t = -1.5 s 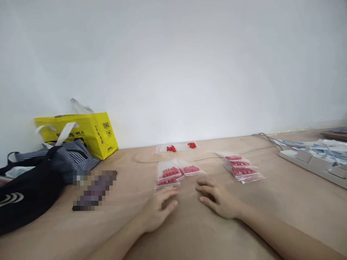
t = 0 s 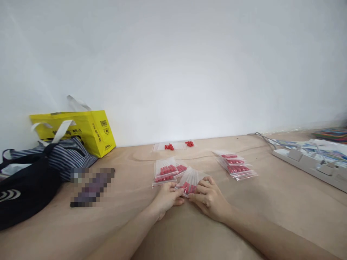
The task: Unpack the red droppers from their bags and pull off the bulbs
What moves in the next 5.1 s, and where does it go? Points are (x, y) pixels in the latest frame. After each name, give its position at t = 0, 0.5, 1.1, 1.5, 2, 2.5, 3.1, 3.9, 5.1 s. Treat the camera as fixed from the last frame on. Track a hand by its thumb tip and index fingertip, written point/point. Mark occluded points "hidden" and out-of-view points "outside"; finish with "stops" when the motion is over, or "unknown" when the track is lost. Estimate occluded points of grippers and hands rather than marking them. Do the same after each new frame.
clear zip bag of droppers: (190, 182) (191, 181) (189, 183) (185, 184) (187, 185) (188, 187) (185, 188) (194, 185) (196, 182)
clear zip bag of droppers: (166, 168) (166, 168) (166, 168) (166, 168) (166, 168) (166, 168) (166, 168) (153, 167) (148, 171)
bunch of red-bulb droppers: hidden hidden hidden hidden hidden hidden hidden (187, 187) (176, 184)
left hand: (185, 188)/(181, 187) (188, 186)/(178, 181) (183, 192)/(180, 182) (176, 188)/(177, 187) (181, 190)/(185, 189) (180, 191)/(189, 187) (174, 186)/(182, 187) (172, 177)/(178, 174) (175, 188)/(180, 184)
right hand: (192, 197)/(188, 200) (185, 197)/(190, 200) (195, 182)/(197, 189) (197, 182)/(193, 172) (197, 187)/(198, 186) (194, 192)/(197, 183) (195, 191)/(193, 183) (203, 186)/(200, 180) (207, 180)/(204, 177)

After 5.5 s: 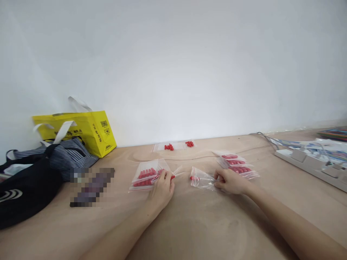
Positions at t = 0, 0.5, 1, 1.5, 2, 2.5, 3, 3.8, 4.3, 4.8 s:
clear zip bag of droppers: (204, 180) (198, 186) (192, 191) (198, 186) (193, 194) (193, 195) (193, 199) (195, 208) (195, 207) (192, 211)
single red-bulb dropper: (194, 178) (189, 188) (181, 192) (160, 188) (167, 171) (190, 172) (190, 172) (184, 172) stops
left hand: (170, 180)/(173, 181) (180, 176)/(179, 172) (175, 192)/(177, 192) (158, 190)/(159, 192) (168, 172)/(168, 173) (174, 172)/(175, 173) (178, 202)/(185, 196) (186, 229)/(195, 208) (185, 225)/(191, 213) (180, 202)/(179, 186)
right hand: (218, 183)/(216, 182) (210, 186)/(208, 184) (203, 188)/(201, 188) (211, 186)/(210, 188) (212, 186)/(203, 186) (204, 184)/(200, 185) (196, 181)/(195, 182) (181, 167)/(182, 166) (188, 173)/(193, 172) (192, 198)/(194, 188)

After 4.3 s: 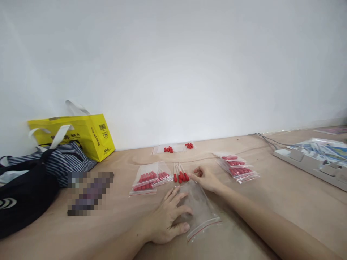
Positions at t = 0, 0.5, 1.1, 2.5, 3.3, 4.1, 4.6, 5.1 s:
clear zip bag of droppers: (198, 210) (194, 215) (144, 173) (129, 177) stops
clear zip bag of droppers: (163, 174) (163, 174) (163, 174) (178, 179) stops
bunch of red-bulb droppers: (179, 175) (179, 175) (179, 175) (204, 172) (199, 175) (199, 175) (200, 175) (201, 172)
left hand: (188, 229)/(194, 217) (182, 206)/(180, 189) (135, 166)/(132, 156) (183, 193)/(184, 190) (176, 193)/(177, 197) (177, 195)/(179, 197) (176, 192)/(178, 198) (179, 195)/(180, 198)
right hand: (189, 175)/(194, 174) (194, 201)/(196, 191) (194, 199)/(194, 196) (200, 175)/(198, 172) (205, 169)/(205, 171) (200, 173)/(199, 180) (201, 173)/(200, 174) (189, 189)/(189, 193)

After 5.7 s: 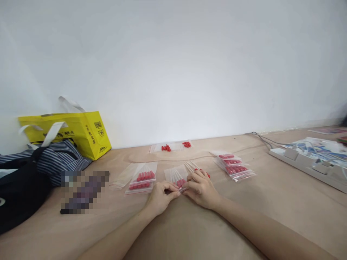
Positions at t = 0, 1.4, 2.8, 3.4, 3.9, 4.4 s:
clear zip bag of droppers: (177, 179) (174, 186) (177, 195) stops
bunch of red-bulb droppers: hidden hidden (182, 190) (189, 188) (192, 188) (220, 163)
left hand: (179, 193)/(180, 194) (170, 182)/(170, 189) (173, 202)/(174, 190) stops
right hand: (184, 191)/(183, 190) (182, 198)/(181, 201) (187, 201)/(185, 195) (190, 195)/(192, 190) (191, 187)/(198, 183) (214, 161)/(220, 164)

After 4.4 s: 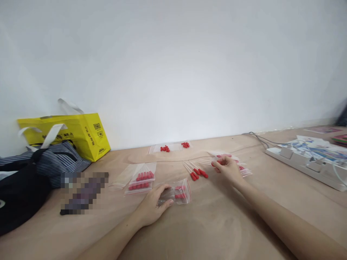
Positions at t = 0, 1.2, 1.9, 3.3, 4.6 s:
clear zip bag of droppers: (176, 193) (177, 193) (177, 196) (177, 198) (135, 172)
bunch of red-bulb droppers: (218, 162) (204, 174) (205, 175) (205, 175) (202, 174)
bunch of red-bulb droppers: (179, 196) (180, 195) (184, 198) (211, 172) hidden
left hand: (171, 201)/(173, 190) (171, 197)/(175, 189) (172, 205)/(176, 189) (170, 193)/(170, 190) (130, 170)/(126, 168)
right hand: (212, 161)/(218, 163) (202, 176)/(202, 178) (185, 202)/(186, 201) (210, 168)/(210, 169) (201, 180)/(198, 169)

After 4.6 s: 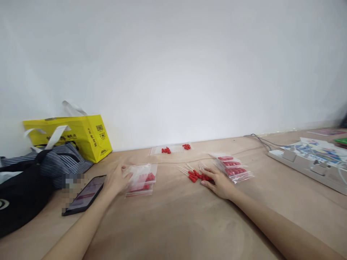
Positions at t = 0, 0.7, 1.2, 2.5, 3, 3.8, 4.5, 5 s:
clear zip bag of droppers: (146, 176) (146, 173) (163, 178) (187, 213) (188, 211) (189, 213) (189, 214) (190, 209)
left hand: (131, 171)/(127, 169) (153, 178)/(153, 182) (172, 184)/(170, 189) (170, 193)/(172, 185) (183, 205)/(176, 192) (183, 203)/(179, 191) (185, 201)/(174, 193) (181, 197)/(174, 198)
right hand: (202, 182)/(199, 170) (181, 182)/(182, 174) (186, 181)/(187, 174) (190, 235)/(179, 197) (186, 203)/(180, 194) (184, 198)/(181, 203) (184, 200)/(182, 206) (185, 196)/(181, 188)

